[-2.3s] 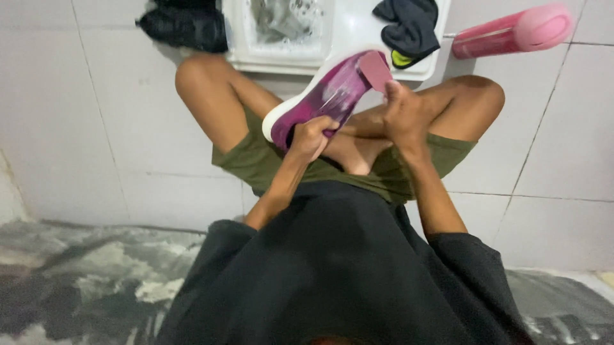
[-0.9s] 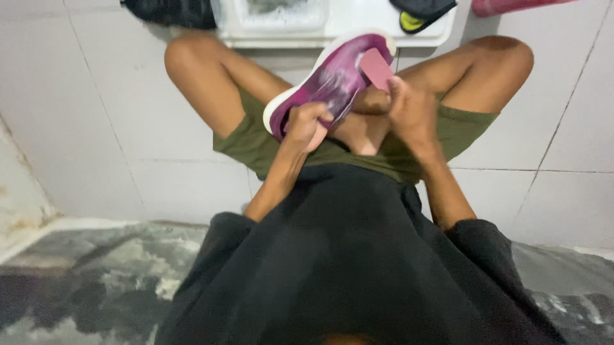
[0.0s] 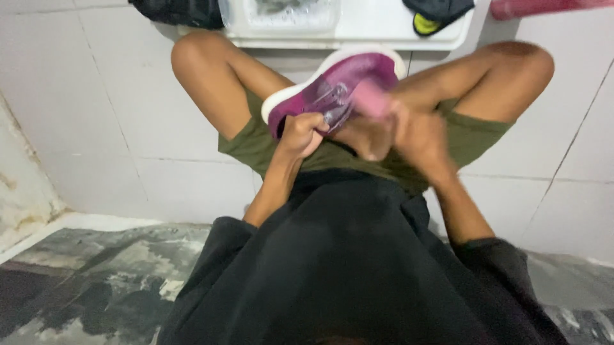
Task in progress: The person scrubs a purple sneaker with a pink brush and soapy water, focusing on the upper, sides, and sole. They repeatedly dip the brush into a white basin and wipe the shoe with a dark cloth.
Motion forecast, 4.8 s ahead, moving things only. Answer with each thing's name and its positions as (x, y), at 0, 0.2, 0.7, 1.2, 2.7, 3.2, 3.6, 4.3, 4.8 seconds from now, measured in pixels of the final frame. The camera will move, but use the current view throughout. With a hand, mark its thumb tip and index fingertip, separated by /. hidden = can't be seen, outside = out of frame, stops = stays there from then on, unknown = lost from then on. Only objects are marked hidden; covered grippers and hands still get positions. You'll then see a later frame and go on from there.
purple sneaker with white sole: (333, 90) (334, 91) (338, 96) (334, 99) (320, 113) (344, 87) (358, 119) stops
pink scrub brush: (374, 101) (382, 97) (386, 87) (340, 125) outside (374, 7) (378, 93) (373, 87) (375, 71)
left hand: (325, 129)/(318, 119) (325, 132)/(321, 122) (332, 133)/(332, 134) (346, 132)/(350, 138) (335, 123)/(323, 136) (342, 110)/(327, 110) (362, 139)/(338, 131) (353, 143)/(351, 124) (354, 138)/(343, 129)
right hand: (383, 115)/(386, 131) (391, 105)/(397, 128) (411, 91)/(402, 99) (441, 151)/(432, 158) outside (394, 19)/(392, 37) (377, 92)/(408, 95) (396, 54)/(426, 84) (389, 81)/(407, 88)

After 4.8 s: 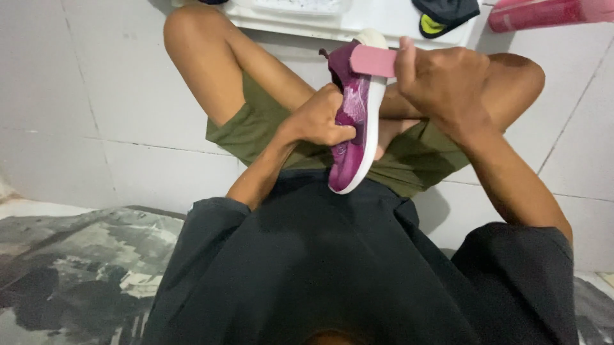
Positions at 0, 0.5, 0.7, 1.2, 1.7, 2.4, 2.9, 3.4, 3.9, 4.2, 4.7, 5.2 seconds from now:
purple sneaker with white sole: (358, 113) (349, 108) (347, 114) (351, 107) (356, 118) (353, 116) (347, 120) (341, 119) (340, 110) (338, 103) (338, 76) (372, 80)
pink scrub brush: (378, 62) (358, 91) (380, 59) (367, 89) (360, 94) (384, 68) (364, 74) (362, 83) (357, 84) (339, 136) (445, 57) (486, 90)
left hand: (353, 128)/(344, 118) (344, 131)/(340, 122) (353, 130)/(338, 124) (354, 138)/(344, 122) (362, 137)/(331, 129) (349, 128)/(329, 122) (348, 133)/(328, 130) (353, 132)/(331, 129) (347, 129)/(323, 128) (341, 129)/(323, 130) (348, 99)/(341, 89) (371, 118)/(366, 98)
right hand: (392, 74)/(409, 83) (382, 86)/(403, 120) (396, 78)/(414, 91) (383, 96)/(406, 121) (409, 49)/(432, 89) (398, 74)/(426, 108) (388, 88)/(406, 117) (387, 89)/(394, 108) (380, 88)/(389, 116) (365, 112)/(388, 137) (457, 73)/(431, 98) (444, 117)/(451, 112)

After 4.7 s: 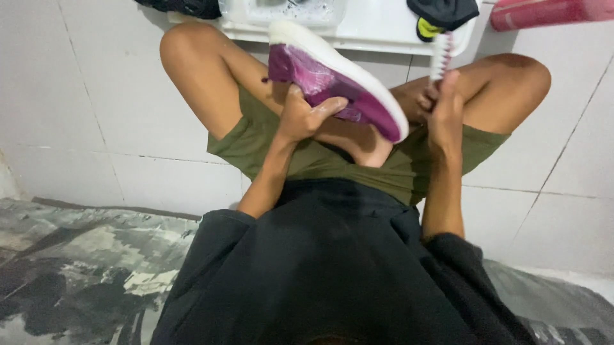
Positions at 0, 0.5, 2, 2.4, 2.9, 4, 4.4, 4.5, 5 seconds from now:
purple sneaker with white sole: (336, 82) (370, 85) (304, 65) (281, 69) (308, 73) (305, 27) (307, 29) (327, 40) (334, 26)
pink scrub brush: (440, 61) (480, 92) outside outside outside stops
dark gray cloth with lime patch: (442, 15) (442, 15) (442, 15) (442, 15) (450, 8) (377, 89) (354, 64) (373, 64) (386, 69)
left hand: (347, 105)/(340, 95) (371, 123)/(365, 103) (280, 66)/(304, 56) (269, 75)/(297, 69) (295, 49)/(338, 38) outside (298, 2)/outside (323, 16)/outside outside
right hand: (454, 77)/(429, 102) (442, 120)/(449, 115) outside/(363, 7) outside outside (400, 77)/(393, 70) (359, 52)/(365, 68) (366, 41)/(374, 52) (389, 33)/(395, 51)

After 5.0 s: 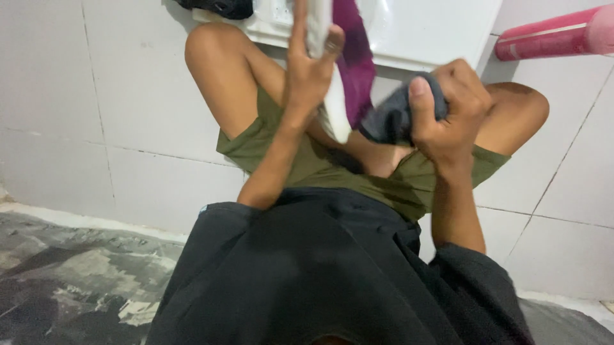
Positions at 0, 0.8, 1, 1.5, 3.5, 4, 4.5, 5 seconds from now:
purple sneaker with white sole: (345, 62) (366, 83) (394, 96) (426, 20) (379, 88) (404, 38) (394, 46) (393, 55)
pink scrub brush: outside outside outside outside hidden (415, 89) (370, 96) (420, 93)
dark gray cloth with lime patch: (401, 113) (449, 39) stops
left hand: (335, 35)/outside (361, 68)/(336, 19) (402, 102)/(363, 44) (416, 97)/(390, 33) (392, 88)/(381, 54) (387, 90)/(375, 33) (384, 90)/(367, 33) (374, 93)/(371, 37)
right hand: (408, 82)/(414, 99) outside (410, 83)/(424, 51) outside unknown

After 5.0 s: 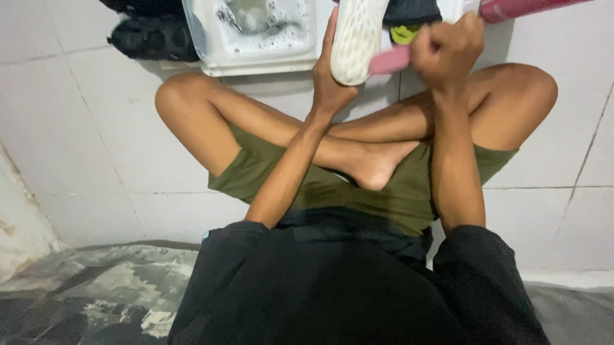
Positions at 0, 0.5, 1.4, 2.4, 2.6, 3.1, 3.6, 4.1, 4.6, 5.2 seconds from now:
purple sneaker with white sole: (359, 31) (362, 34) (363, 28) (341, 65) (349, 49) (352, 49) (349, 45) (356, 41) (344, 54) (323, 202)
pink scrub brush: (393, 60) (377, 55) (376, 70) (342, 90) (335, 94) (370, 58) (330, 97) (376, 62) (355, 79) (337, 146)
left hand: (353, 73)/(331, 16) (366, 65)/(339, 14) (365, 92)/(327, 36) (363, 94)/(337, 48) (355, 97)/(324, 39) (362, 85)/(332, 32) (351, 84)/(324, 41) (353, 94)/(327, 39) (353, 96)/(326, 38) (301, 227)/(327, 161)
right hand: (424, 39)/(431, 57) (411, 32)/(416, 51) (362, 61)/(393, 67) unknown

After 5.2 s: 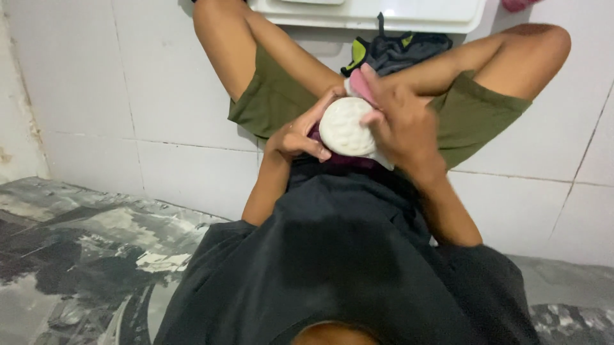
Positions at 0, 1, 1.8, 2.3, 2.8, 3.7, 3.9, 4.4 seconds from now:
purple sneaker with white sole: (347, 134) (360, 95) (351, 139) (352, 150) (354, 144) (353, 147) (351, 148) (355, 154)
pink scrub brush: (364, 88) (391, 111) (383, 88) (368, 116) (337, 154) (340, 152) (334, 156) (362, 123)
left hand: (323, 157)/(355, 94) (355, 96)/(348, 56) (344, 66)/(374, 63) (347, 71)/(376, 79) (348, 75)/(378, 90) (352, 74)/(378, 92) (350, 80)/(382, 95) (356, 78)/(371, 101)
right hand: (364, 105)/(373, 65) (402, 119)/(384, 94) (382, 112)/(380, 92) (361, 129)/(362, 110) (344, 156)/(340, 139) (345, 156)/(343, 137) (344, 155)/(343, 137) (365, 131)/(362, 111)

